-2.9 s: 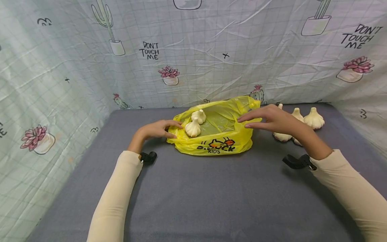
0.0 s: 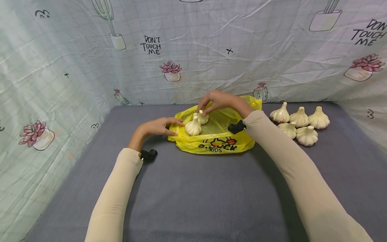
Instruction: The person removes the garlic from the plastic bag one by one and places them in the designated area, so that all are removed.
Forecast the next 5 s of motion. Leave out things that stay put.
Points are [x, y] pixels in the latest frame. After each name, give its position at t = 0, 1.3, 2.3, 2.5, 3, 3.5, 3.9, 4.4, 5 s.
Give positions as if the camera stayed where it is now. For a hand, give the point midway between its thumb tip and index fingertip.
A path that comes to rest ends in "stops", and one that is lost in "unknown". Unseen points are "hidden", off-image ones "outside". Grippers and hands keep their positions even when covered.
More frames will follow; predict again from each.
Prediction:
white garlic bulb: [202, 118] [209, 119] [227, 124] [230, 124] [237, 124] [252, 122] [267, 120] [286, 121] [313, 122]
right hand: [199, 115] [204, 118] [223, 123] [226, 124] [234, 124] [250, 122] [265, 119] [284, 119] [311, 117]

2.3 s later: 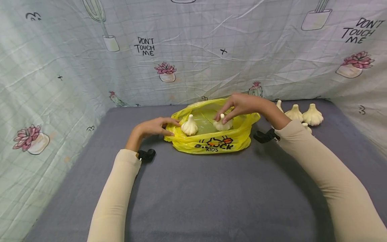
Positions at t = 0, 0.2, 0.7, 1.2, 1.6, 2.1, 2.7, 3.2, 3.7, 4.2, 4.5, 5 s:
white garlic bulb: [223, 124] [226, 124] [233, 124] [247, 121] [262, 119] [281, 120] [307, 120] [321, 120] [329, 126] [329, 137] [326, 135] [324, 134]
right hand: [218, 123] [222, 123] [230, 124] [245, 121] [259, 118] [279, 117] [305, 115] [319, 114] [327, 120] [326, 131] [322, 131] [322, 128]

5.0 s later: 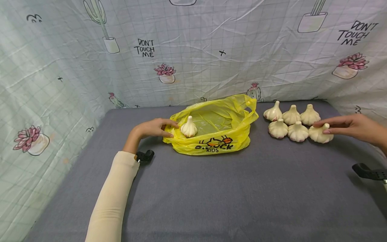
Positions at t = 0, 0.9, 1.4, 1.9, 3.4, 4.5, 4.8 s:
right hand: [319, 128] [318, 128] [315, 121] [294, 116] [238, 118] [209, 113] [197, 114]

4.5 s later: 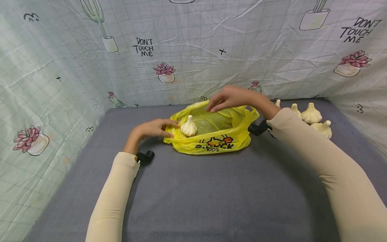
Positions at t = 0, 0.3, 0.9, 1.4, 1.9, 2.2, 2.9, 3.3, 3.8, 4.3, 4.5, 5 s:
white garlic bulb: [189, 127] [189, 127] [189, 127] [188, 127] [189, 126] [189, 123] [198, 119] [209, 120] [227, 124] [235, 126] [237, 128] [246, 130]
right hand: [209, 112] [197, 114] [187, 117] [185, 119] [184, 119] [186, 117] [195, 113] [204, 116] [224, 119] [234, 121] [236, 123] [245, 126]

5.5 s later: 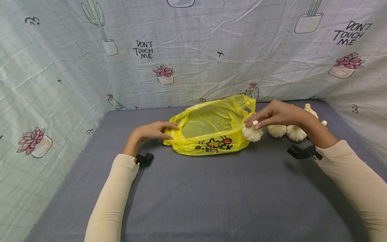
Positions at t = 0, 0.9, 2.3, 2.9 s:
white garlic bulb: [252, 132] [279, 139] [321, 148] hidden
right hand: [252, 128] [280, 134] [322, 141] unknown

